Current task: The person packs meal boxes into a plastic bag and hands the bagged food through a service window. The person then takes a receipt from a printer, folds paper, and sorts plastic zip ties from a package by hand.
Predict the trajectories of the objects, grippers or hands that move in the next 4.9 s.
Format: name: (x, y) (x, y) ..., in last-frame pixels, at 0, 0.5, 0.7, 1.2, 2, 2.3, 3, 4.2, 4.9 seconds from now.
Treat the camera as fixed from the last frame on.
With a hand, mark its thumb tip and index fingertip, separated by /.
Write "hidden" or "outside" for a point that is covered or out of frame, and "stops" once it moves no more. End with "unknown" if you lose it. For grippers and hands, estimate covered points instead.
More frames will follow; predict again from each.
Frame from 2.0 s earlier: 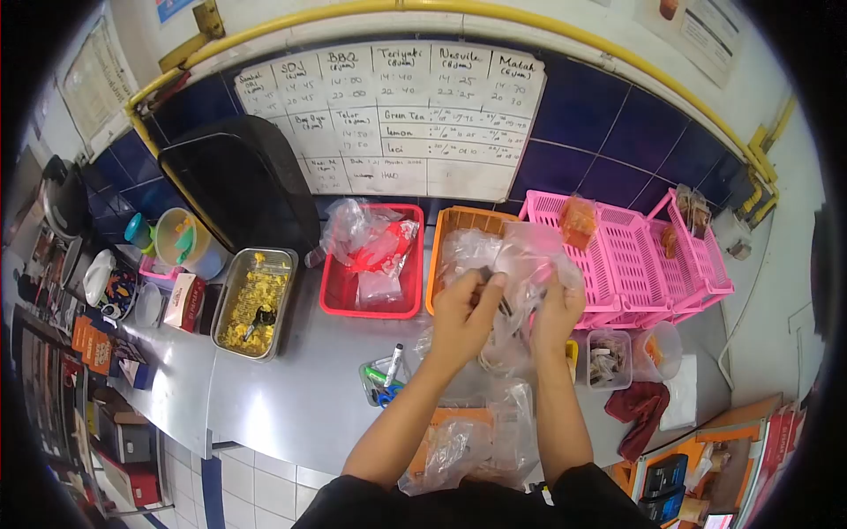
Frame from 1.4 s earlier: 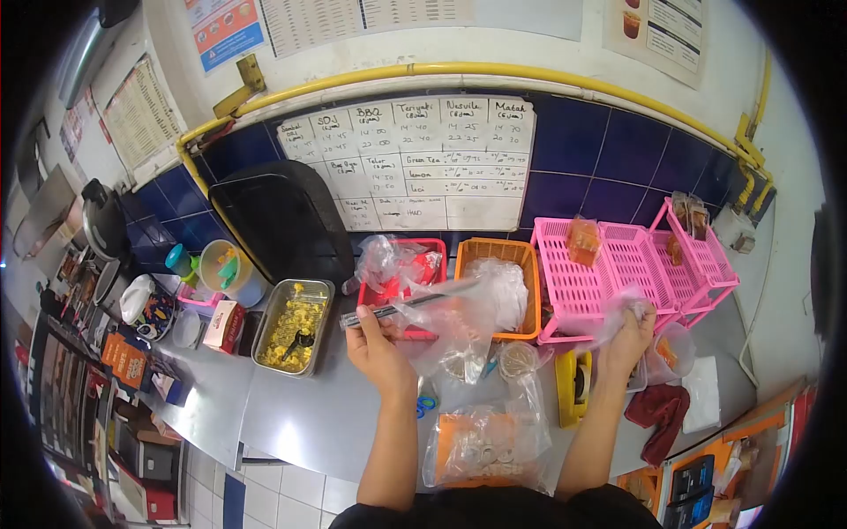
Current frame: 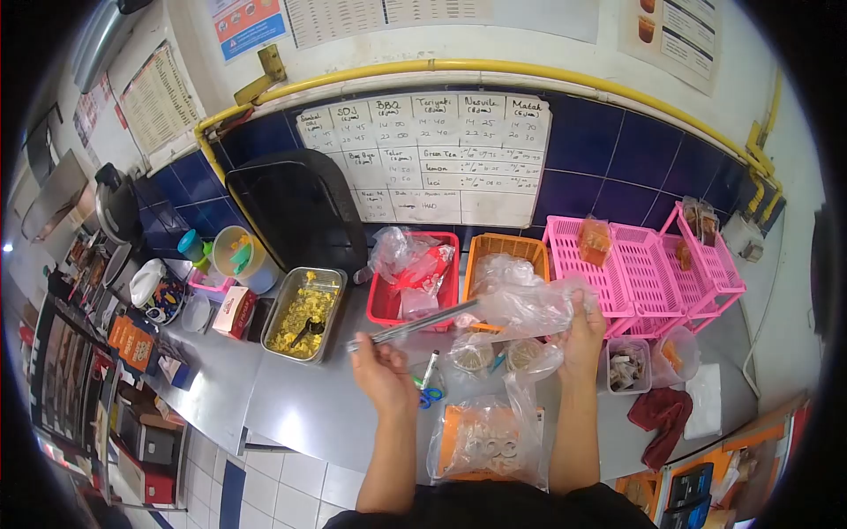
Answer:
metal tongs: (413, 324) (393, 292) (400, 304) stops
clear plastic carrier bag: (506, 390) (524, 378) (515, 379) (479, 386) (536, 452) (512, 478) (509, 479) hidden hidden
left hand: (357, 335)/(372, 341) (378, 282)/(375, 293) (456, 282)/(449, 271) (450, 361)/(459, 352) (526, 487)/(535, 479) (522, 509)/(528, 505) (499, 503)/(495, 500) unknown
right hand: (576, 293)/(563, 284) (612, 300)/(601, 298) (579, 311)/(571, 303) (550, 321)/(552, 304) (595, 482)/(618, 458) outside/(513, 510) outside/(505, 528) unknown

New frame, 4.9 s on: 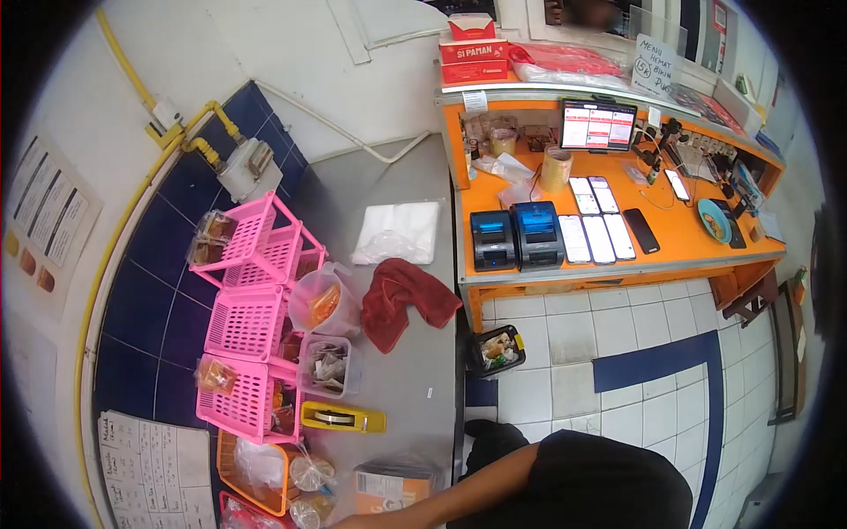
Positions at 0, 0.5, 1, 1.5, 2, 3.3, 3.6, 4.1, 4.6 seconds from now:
clear plastic carrier bag: hidden (372, 518) outside outside outside outside outside (356, 523) (385, 503)

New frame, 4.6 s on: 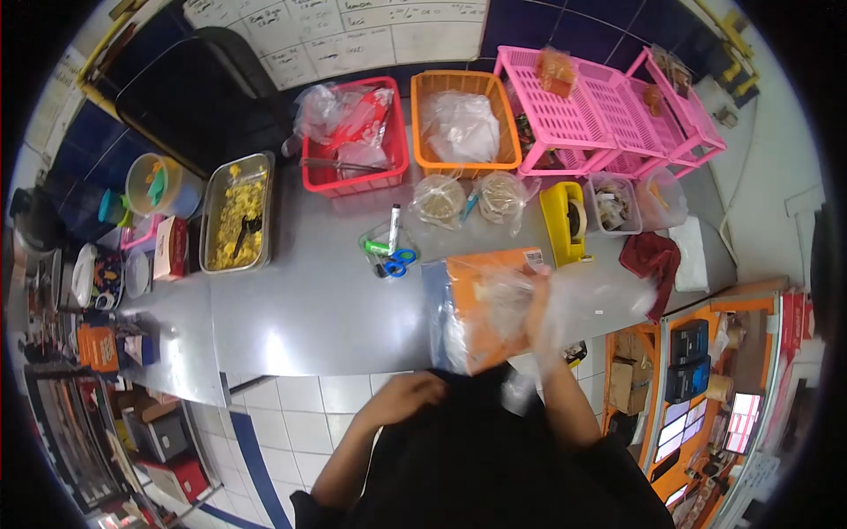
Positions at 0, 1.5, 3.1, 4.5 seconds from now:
clear plastic carrier bag: (523, 307) (504, 309) hidden (565, 296)
left hand: (444, 395)/(450, 386) (362, 269)/(357, 257) unknown
right hand: (528, 274)/(513, 271) (511, 309)/(518, 302) unknown

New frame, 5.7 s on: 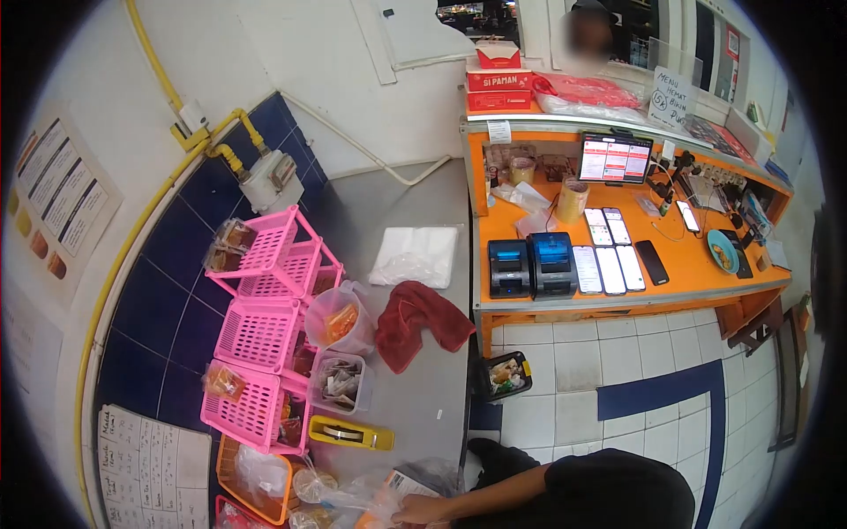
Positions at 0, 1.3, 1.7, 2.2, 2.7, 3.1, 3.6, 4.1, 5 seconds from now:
clear plastic carrier bag: (384, 503) (384, 513) (384, 513) (383, 511) (403, 528) (526, 416) (617, 95) (586, 85) (596, 75)
stack of orange and blue meal boxes: (405, 501) (405, 501) (405, 501) (405, 501) (408, 512) (522, 440) (595, 106) (592, 93) (596, 91)
left hand: outside outside outside outside (415, 522)/(409, 516) (464, 468)/(462, 465) (500, 395)/(463, 393) unknown
right hand: (388, 520)/outside (393, 520)/(396, 524) (396, 521)/(400, 523) (405, 522)/(403, 523) outside/(416, 525) (549, 416)/(539, 407) (641, 72)/(635, 72) (594, 80)/(598, 75) (524, 200)/(524, 193)

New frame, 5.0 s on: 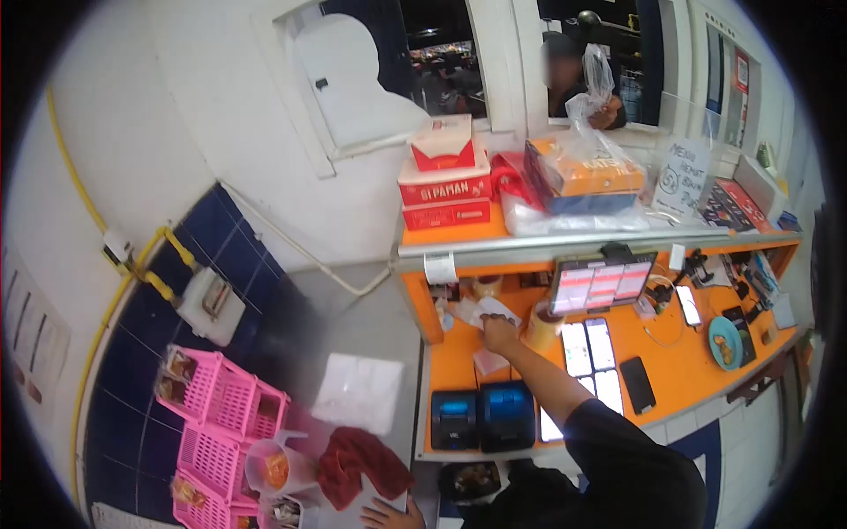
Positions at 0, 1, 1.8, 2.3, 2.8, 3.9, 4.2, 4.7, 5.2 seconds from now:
pack of white zip ties: (494, 311) (477, 447) (486, 442) (502, 430) (511, 417) (496, 443) (493, 463) (446, 504) outside
printed card with white back: (467, 312) (457, 404) (450, 407) (444, 404) (460, 406) (486, 345) stops
small folded white paper: hidden hidden hidden (516, 413) (524, 414) (507, 436) hidden hidden hidden
left hand: (407, 498)/(375, 500) (487, 418)/(485, 416) (467, 421)/(479, 423) (453, 405)/(459, 407) (482, 405)/(481, 405) (494, 412)/(479, 401) (477, 435)/(463, 432) (415, 498)/(406, 494) outside
right hand: (482, 333)/(484, 321) (488, 450)/(479, 432) (496, 467)/(493, 454) (502, 424)/(498, 422) (509, 420)/(515, 414) (504, 451)/(504, 441) (500, 473)/(508, 464) (478, 527)/(491, 513) outside

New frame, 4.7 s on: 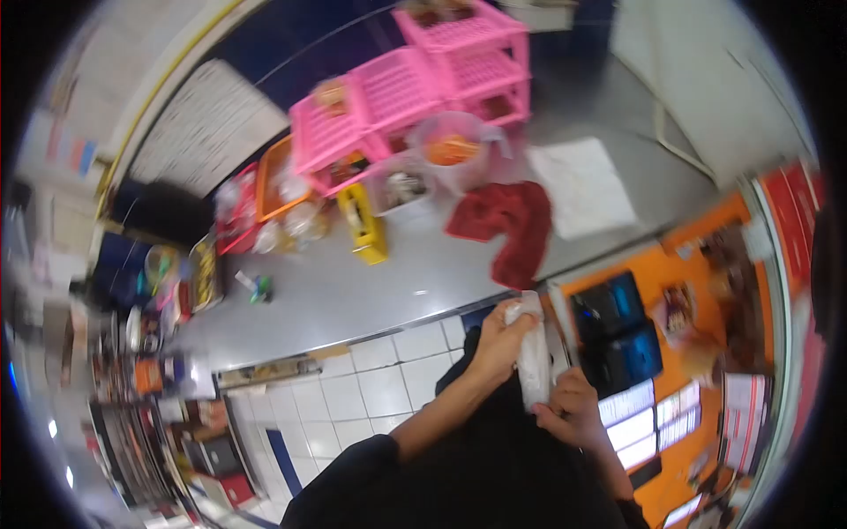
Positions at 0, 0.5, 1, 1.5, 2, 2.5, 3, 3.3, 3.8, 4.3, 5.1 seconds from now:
pack of white zip ties: (532, 350) (296, 308) (406, 367) (386, 355) (288, 299) (283, 294) stops
small folded white paper: hidden hidden hidden hidden (292, 321) (268, 312) (253, 292) (256, 288) (254, 286) (249, 293) (241, 295)
left hand: (531, 317)/(527, 302) (246, 283)/(264, 265) (368, 324)/(401, 304) (356, 353)/(361, 345) (272, 301)/(269, 293) (265, 301)/(270, 303) (247, 297)/(254, 299) (247, 291)/(253, 296) (245, 289)/(251, 293) (240, 294)/(247, 301) (233, 291)/(238, 293)
right hand: (532, 410)/(555, 416) (483, 380)/(498, 389) (412, 393)/(419, 390) (392, 372)/(399, 375) (290, 325)/(294, 318) (268, 305)/(274, 311) (253, 289)/(258, 292) (255, 290)/(260, 295) (250, 294)/(257, 297) (251, 291)/(256, 296) (245, 294)/(246, 298)

